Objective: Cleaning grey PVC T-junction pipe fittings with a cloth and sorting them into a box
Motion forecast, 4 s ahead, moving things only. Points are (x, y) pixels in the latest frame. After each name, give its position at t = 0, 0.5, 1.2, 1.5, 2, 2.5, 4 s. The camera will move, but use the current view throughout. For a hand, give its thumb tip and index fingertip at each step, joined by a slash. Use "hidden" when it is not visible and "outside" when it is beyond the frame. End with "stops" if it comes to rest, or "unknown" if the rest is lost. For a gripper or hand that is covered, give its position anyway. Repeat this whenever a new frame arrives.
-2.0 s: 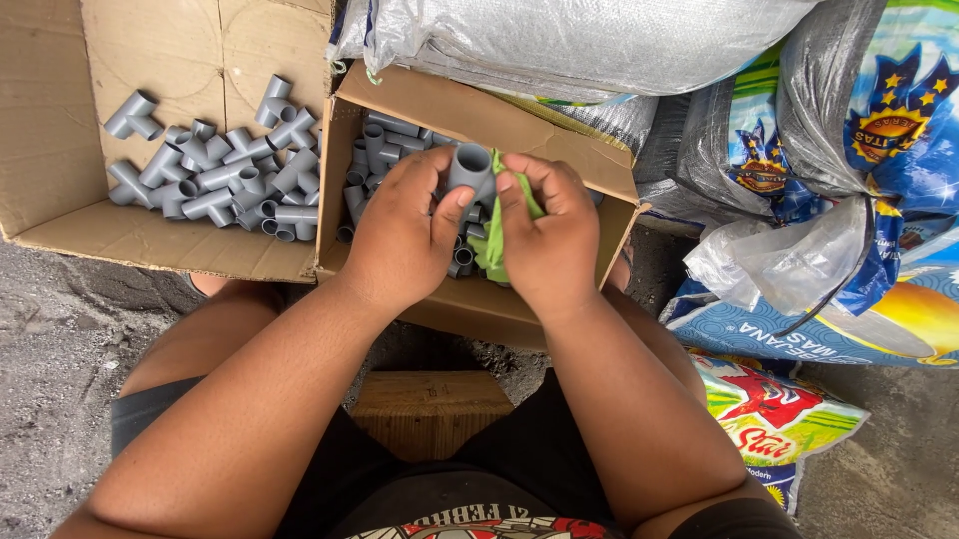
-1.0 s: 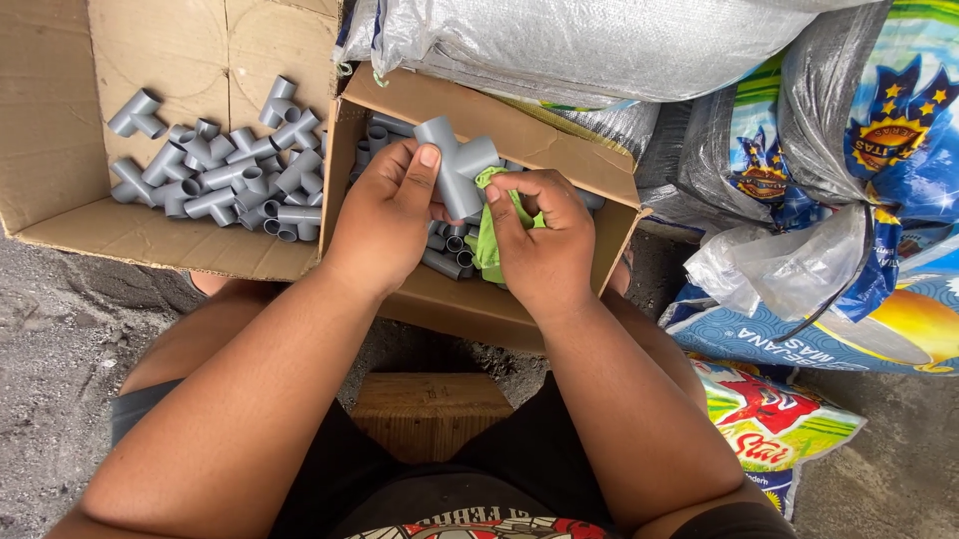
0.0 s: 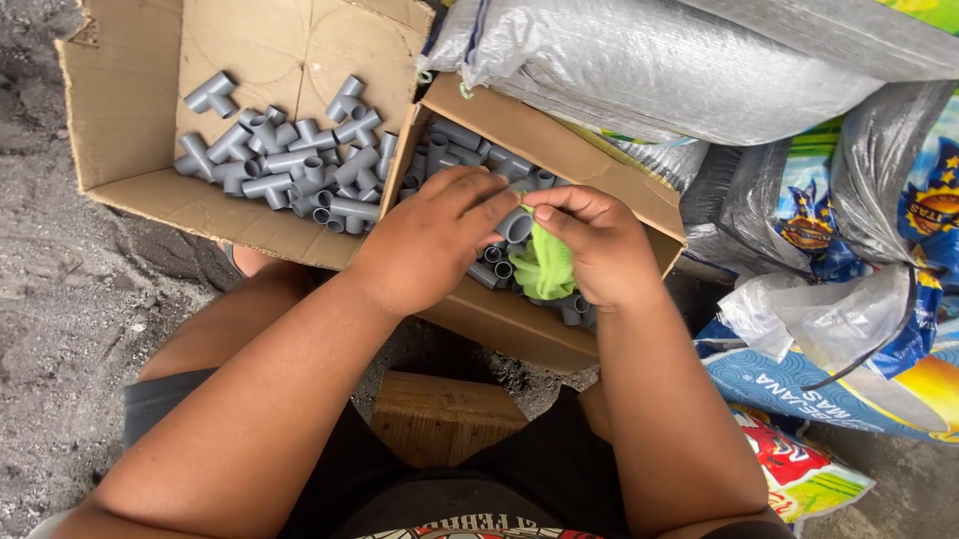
green cloth: (545, 260) (497, 267) (482, 256) (483, 259) (543, 261) (658, 271) (643, 265)
grey PVC T-fitting: (511, 225) (459, 236) (341, 184) (334, 199) (347, 202) (361, 205) (361, 205)
left hand: (504, 231)/(516, 192) (450, 246)/(451, 213) (346, 184)/(333, 184) (334, 187)/(321, 197) (396, 179)/(371, 165) (526, 268)/(518, 248) (531, 269)/(527, 258)
right hand: (541, 209)/(531, 192) (476, 224)/(467, 217) (456, 209)/(441, 203) (470, 198)/(453, 189) (567, 190)/(549, 178) (738, 216)/(728, 192) (685, 222)/(676, 201)

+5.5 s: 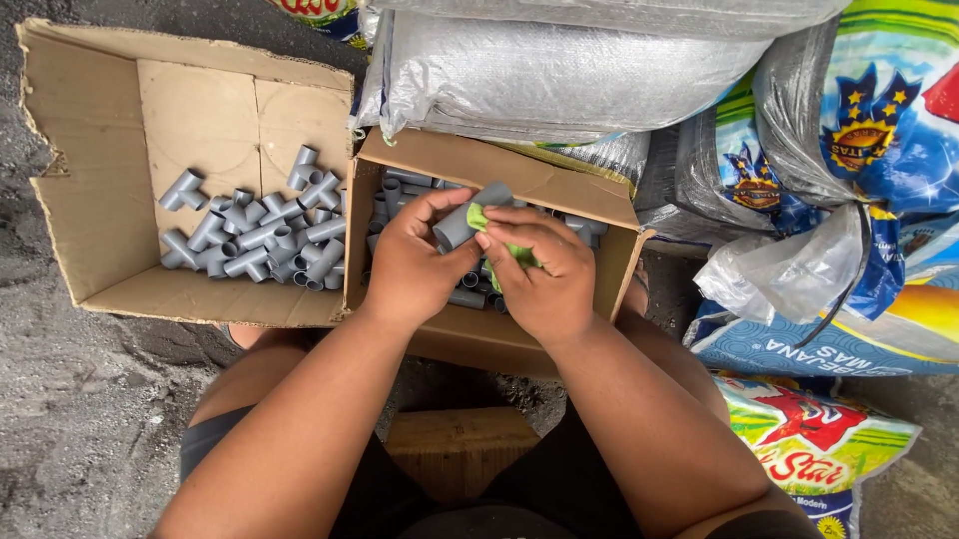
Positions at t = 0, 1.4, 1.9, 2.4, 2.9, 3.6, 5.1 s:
green cloth: (498, 244) (507, 249) (543, 262) (540, 260) (545, 255) stops
left hand: (484, 236)/(466, 195) (473, 232)/(462, 190) (463, 233)/(460, 191) (472, 234)/(462, 187) (478, 233)/(456, 201) (474, 233)/(458, 195) (476, 241)/(462, 194)
right hand: (481, 234)/(484, 225) (466, 265)/(486, 186) (435, 303)/(455, 213) (447, 281)/(467, 198) (456, 271)/(472, 195) (463, 262)/(486, 183) (447, 273)/(470, 192)

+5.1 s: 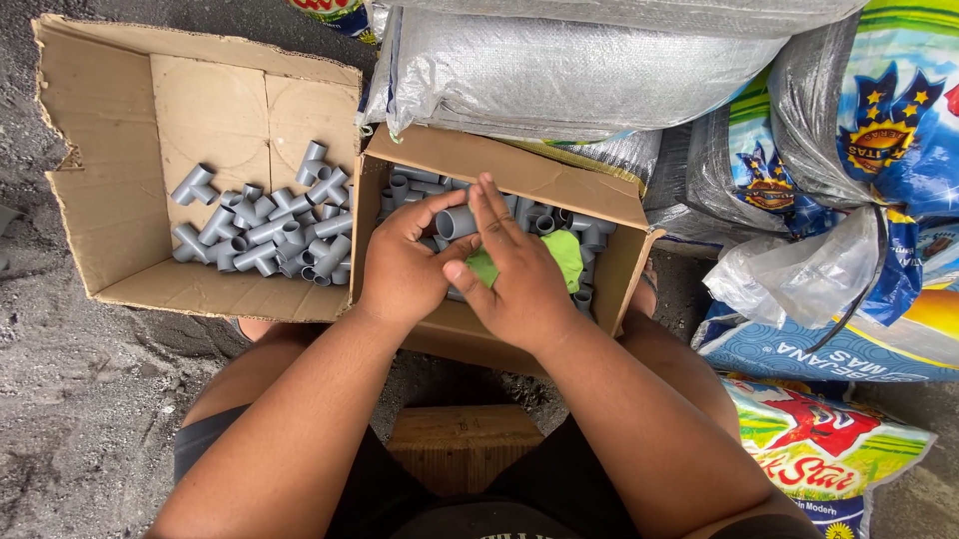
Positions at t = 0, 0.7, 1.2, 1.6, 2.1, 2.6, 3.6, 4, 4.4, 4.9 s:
green cloth: (554, 255) (557, 256) (491, 238) (493, 243) (492, 259) (516, 263) (487, 246) (478, 244) (491, 257) (486, 257)
grey PVC T-fitting: (460, 222) (462, 227) (457, 209) (459, 227) (464, 232) (517, 220) (524, 207) (501, 219) (480, 239) (479, 235)
left hand: (480, 239)/(466, 192) (484, 238)/(469, 204) (464, 221)/(446, 192) (474, 242)/(469, 202) (479, 242)/(475, 203) (492, 238)/(484, 189) (454, 210)/(456, 219) (466, 215)/(474, 198) (469, 216)/(472, 196) (470, 224)/(471, 202)
right hand: (450, 272)/(474, 190) (452, 269)/(472, 192) (501, 219)/(491, 206) (486, 226)/(482, 217) (492, 221)/(502, 214) (505, 214)/(513, 205) (508, 221)/(531, 177) (489, 239)/(505, 204) (465, 253)/(473, 217) (469, 248)/(471, 220)

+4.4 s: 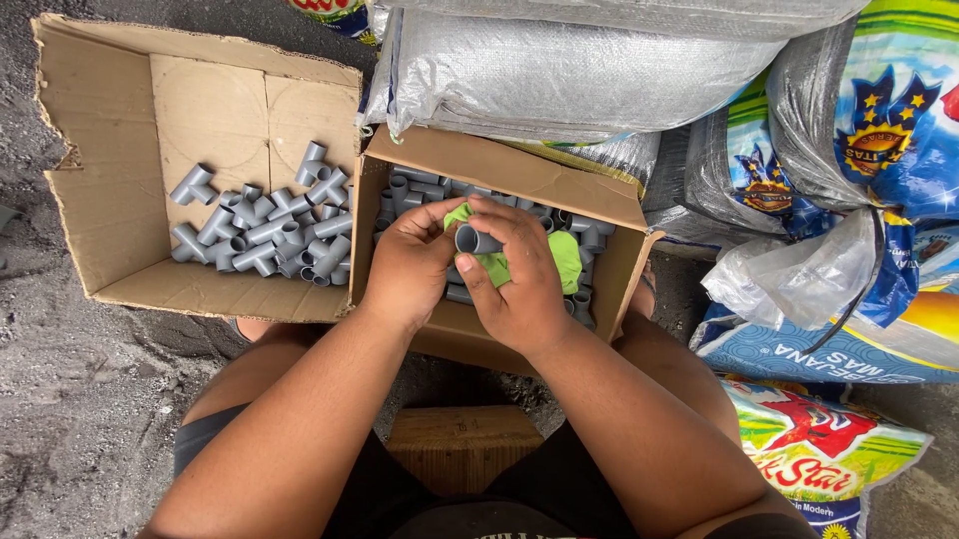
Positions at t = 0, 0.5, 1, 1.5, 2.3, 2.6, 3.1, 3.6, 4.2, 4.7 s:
green cloth: (489, 258) (484, 258) (474, 260) (475, 262) (484, 271) (483, 283) (478, 237) (488, 247) (492, 251) (487, 234)
grey PVC T-fitting: (478, 240) (477, 236) (496, 221) (489, 229) (467, 214) (431, 197) (439, 212) (443, 226) (432, 223) (439, 214)
left hand: (467, 217)/(470, 197) (468, 225)/(470, 203) (474, 230)/(470, 210) (472, 228)/(473, 211) (458, 225)/(451, 196) (433, 211)/(420, 188) (452, 239)/(436, 199) (440, 252)/(423, 217) (454, 241)/(424, 221) (456, 213)/(441, 183)
right hand: (463, 254)/(471, 218) (467, 249)/(469, 221) (486, 228)/(494, 201) (479, 242)/(484, 211) (514, 211)/(494, 185) (460, 238)/(455, 241) (478, 220)/(467, 192) (492, 215)/(488, 193) (475, 237)/(463, 213) (478, 228)/(469, 192)

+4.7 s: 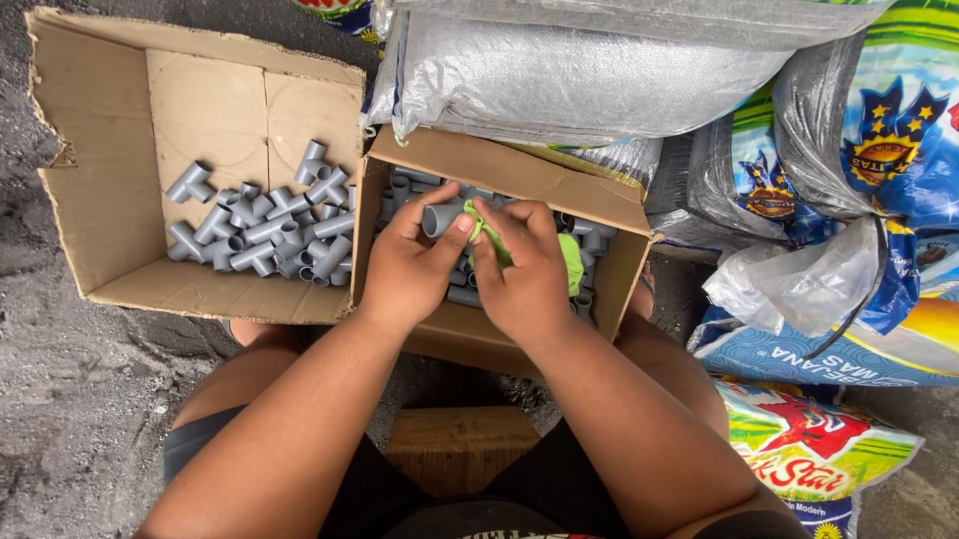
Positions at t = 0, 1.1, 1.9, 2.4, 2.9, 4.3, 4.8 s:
green cloth: (494, 240) (478, 264) (481, 263) (481, 260) (479, 262) (540, 268) (515, 255)
grey PVC T-fitting: (445, 219) (455, 219) (454, 221) (465, 217) (454, 224) (461, 244) (466, 234)
left hand: (463, 217)/(448, 186) (477, 231)/(456, 212) (456, 224)/(458, 205) (460, 237)/(463, 205) (454, 218)/(455, 204) (432, 216)/(450, 231) (463, 211)/(476, 210)
right hand: (484, 233)/(477, 197) (495, 224)/(484, 206) (482, 235)/(488, 211) (481, 233)/(478, 227) (468, 228)/(464, 239) (462, 268)/(453, 258) (476, 251)/(470, 239)

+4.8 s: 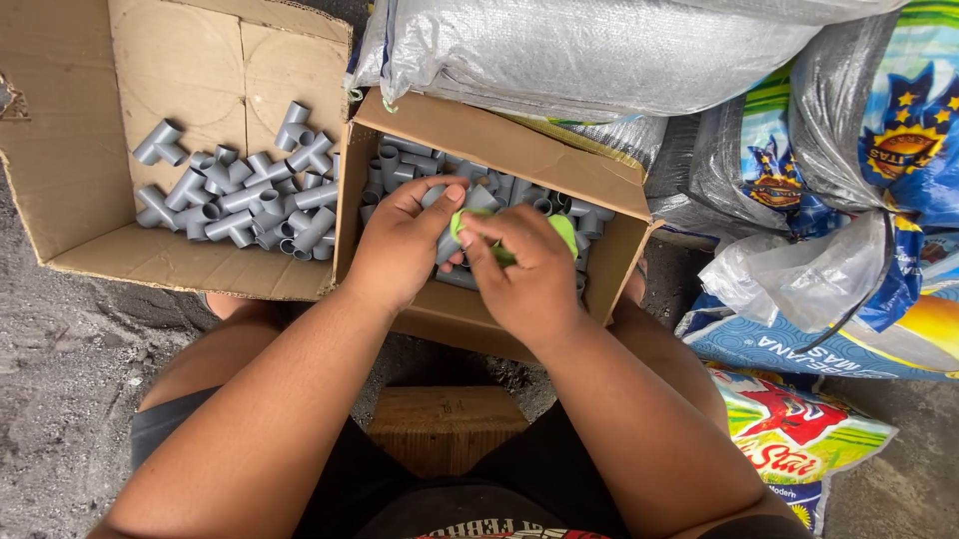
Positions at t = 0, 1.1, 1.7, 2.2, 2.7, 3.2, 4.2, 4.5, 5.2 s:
green cloth: (509, 240) (473, 254) (502, 270) (522, 271) (493, 253) (482, 258) (465, 262) (467, 256) (481, 256)
grey PVC T-fitting: (457, 214) (457, 220) (474, 238) (495, 241) (464, 249) (406, 217) (434, 214) (423, 189) (417, 193)
left hand: (455, 189)/(469, 188) (430, 192)/(449, 239) (497, 244)/(488, 216) (523, 253)/(513, 229) (486, 265)/(472, 247) (420, 220)/(406, 180) (419, 203)/(434, 194) (417, 208)/(410, 178) (429, 211)/(401, 196)
right hand: (467, 233)/(461, 220) (460, 236)/(453, 235) (503, 252)/(503, 224) (528, 245)/(525, 209) (500, 233)/(489, 205) (435, 253)/(432, 227) (471, 237)/(466, 229) (453, 241)/(451, 236) (436, 272)/(449, 225)

